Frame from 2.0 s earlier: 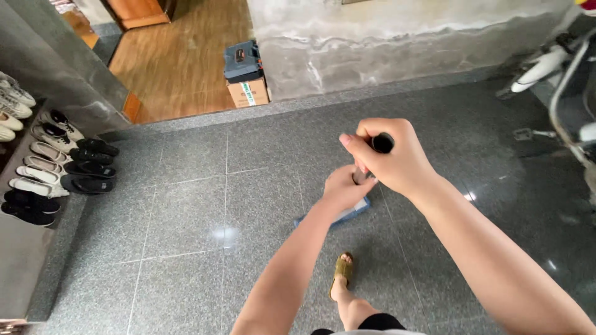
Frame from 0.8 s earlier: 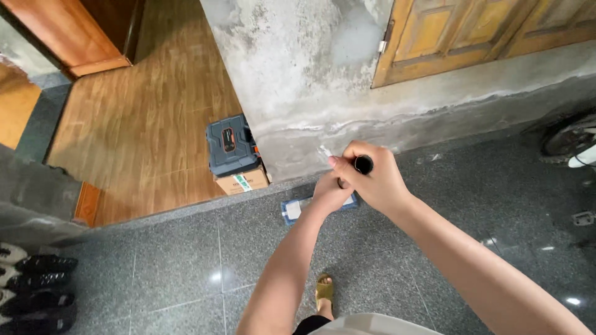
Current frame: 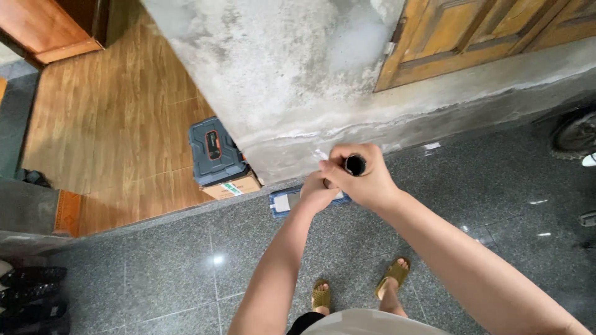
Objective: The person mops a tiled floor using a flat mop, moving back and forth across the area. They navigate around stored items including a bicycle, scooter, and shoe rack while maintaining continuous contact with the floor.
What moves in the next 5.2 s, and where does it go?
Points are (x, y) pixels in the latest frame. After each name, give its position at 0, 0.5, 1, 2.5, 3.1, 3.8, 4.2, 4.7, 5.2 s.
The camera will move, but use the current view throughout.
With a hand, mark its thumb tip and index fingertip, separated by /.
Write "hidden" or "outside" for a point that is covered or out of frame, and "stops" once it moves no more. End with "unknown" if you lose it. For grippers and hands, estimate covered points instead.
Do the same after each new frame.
blue flat mop with metal handle: (328, 183) (421, 167) (466, 167) (290, 192) (365, 207) (436, 238) (364, 247) (278, 267) (298, 285)
left hand: (333, 188)/(327, 194) (415, 172)/(406, 181) (461, 171)/(458, 183) (304, 198)/(304, 201) (375, 208)/(359, 218) (433, 231)/(422, 228) (369, 234)/(363, 227) (309, 253)/(308, 238) (328, 286)/(325, 257)
right hand: (323, 164)/(336, 179) (445, 146)/(462, 159) (499, 151)/(511, 169) (289, 185)/(303, 196) (381, 201)/(399, 215) (460, 249)/(483, 274) (364, 270)/(382, 289) (258, 300)/(279, 306) (304, 291)/(313, 314)

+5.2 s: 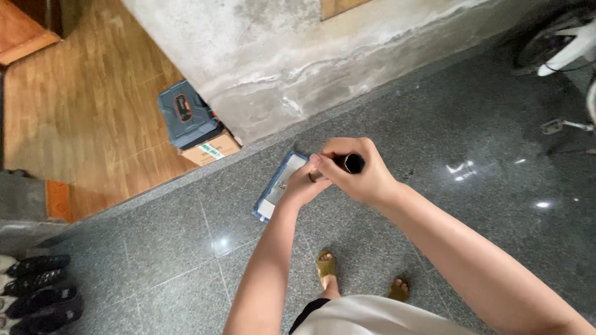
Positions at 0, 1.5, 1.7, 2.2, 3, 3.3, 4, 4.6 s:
blue flat mop with metal handle: (312, 176) (459, 236) (408, 244) (310, 281) outside outside outside (562, 256)
left hand: (337, 183)/(331, 166) (449, 235)/(440, 224) (409, 237)/(401, 224) (328, 262)/(328, 258) (450, 318)/(443, 314) outside outside (542, 261)/(543, 249)
right hand: (319, 156)/(330, 172) (498, 256)/(501, 265) (428, 272)/(438, 279) (309, 322)/(312, 328) outside outside outside outside

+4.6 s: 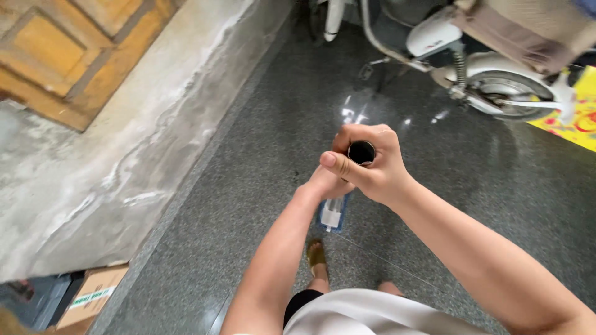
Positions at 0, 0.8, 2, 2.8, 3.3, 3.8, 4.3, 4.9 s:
blue flat mop with metal handle: (343, 180) (336, 143) (499, 105) (352, 62) (311, 75) (317, 87) (290, 112) (177, 191)
left hand: (364, 180)/(362, 169) (334, 147)/(337, 153) (485, 119)/(485, 124) (356, 74)/(356, 82) (313, 89)/(319, 93) (321, 102)/(323, 98) (302, 115)/(303, 111) (218, 179)/(224, 176)
right hand: (318, 149)/(340, 165) (354, 121)/(374, 133) (532, 38)/(539, 63) (356, 10)/(370, 26) (314, 37)/(327, 44) (323, 55)/(335, 69) (282, 79)/(299, 104) (106, 204)/(124, 209)

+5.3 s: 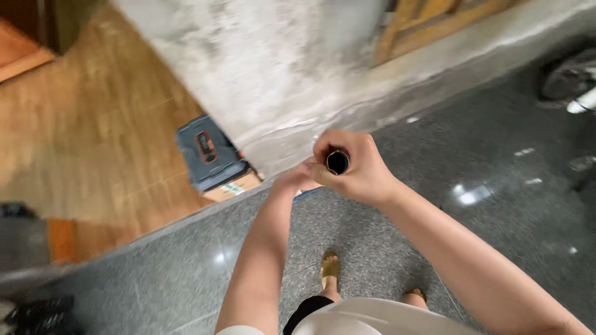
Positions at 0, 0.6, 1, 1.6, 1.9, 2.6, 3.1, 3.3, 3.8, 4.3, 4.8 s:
blue flat mop with metal handle: (315, 174) (300, 204) (320, 211) (272, 230) (198, 254) (1, 328) (62, 301) (119, 287) (199, 296) (95, 304) (27, 305)
left hand: (329, 182)/(333, 173) (316, 208)/(313, 199) (334, 198)/(333, 190) (305, 221)/(306, 201) (249, 233)/(254, 223) (74, 299)/(91, 282) (124, 275)/(137, 260) (176, 267)/(183, 261) (240, 266)/(245, 262) (164, 281)/(175, 274) (111, 276)/(127, 268)
right hand: (310, 167)/(317, 164) (295, 204)/(308, 212) (331, 209)/(340, 230) (241, 264)/(256, 283) (135, 290)/(155, 305) outside outside (25, 325)/outside outside outside outside

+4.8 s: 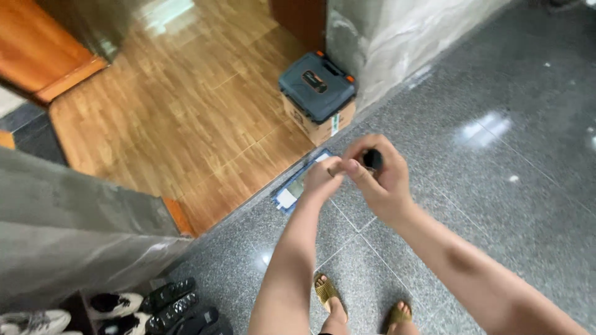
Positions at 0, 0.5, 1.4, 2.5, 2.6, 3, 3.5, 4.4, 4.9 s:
blue flat mop with metal handle: (331, 172) (400, 212) outside (379, 204) (368, 198) (370, 208) (479, 286) outside (524, 283)
left hand: (343, 171)/(348, 165) (384, 209)/(395, 197) (572, 331)/(556, 322) (370, 206)/(380, 204) (359, 204)/(372, 196) (359, 211)/(376, 200) (454, 268)/(458, 258) outside (492, 270)/(501, 278)
right hand: (345, 154)/(344, 157) (469, 219)/(458, 251) outside (406, 215)/(412, 236) (391, 210)/(397, 230) (409, 225)/(416, 250) outside outside outside

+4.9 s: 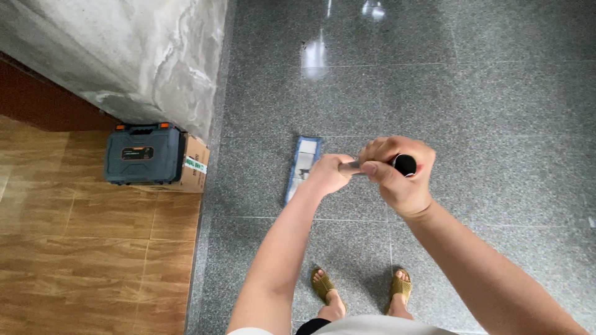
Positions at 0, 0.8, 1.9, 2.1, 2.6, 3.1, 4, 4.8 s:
blue flat mop with metal handle: (346, 167) (303, 170) (365, 170) (344, 166) (310, 136) (303, 139) (340, 166) (265, 116)
left hand: (348, 171)/(358, 169) (306, 171)/(300, 161) (333, 162)/(342, 165) (319, 157)/(325, 160) (302, 135)/(302, 139) (296, 136)/(296, 140) (327, 163)/(324, 167) (268, 120)/(267, 122)
right hand: (357, 164)/(375, 176) (319, 169)/(333, 182) (422, 160)/(432, 176) (387, 164)/(404, 177) (322, 111)/(334, 129) (310, 123)/(326, 137) (379, 152)/(398, 161) (255, 89)/(269, 98)

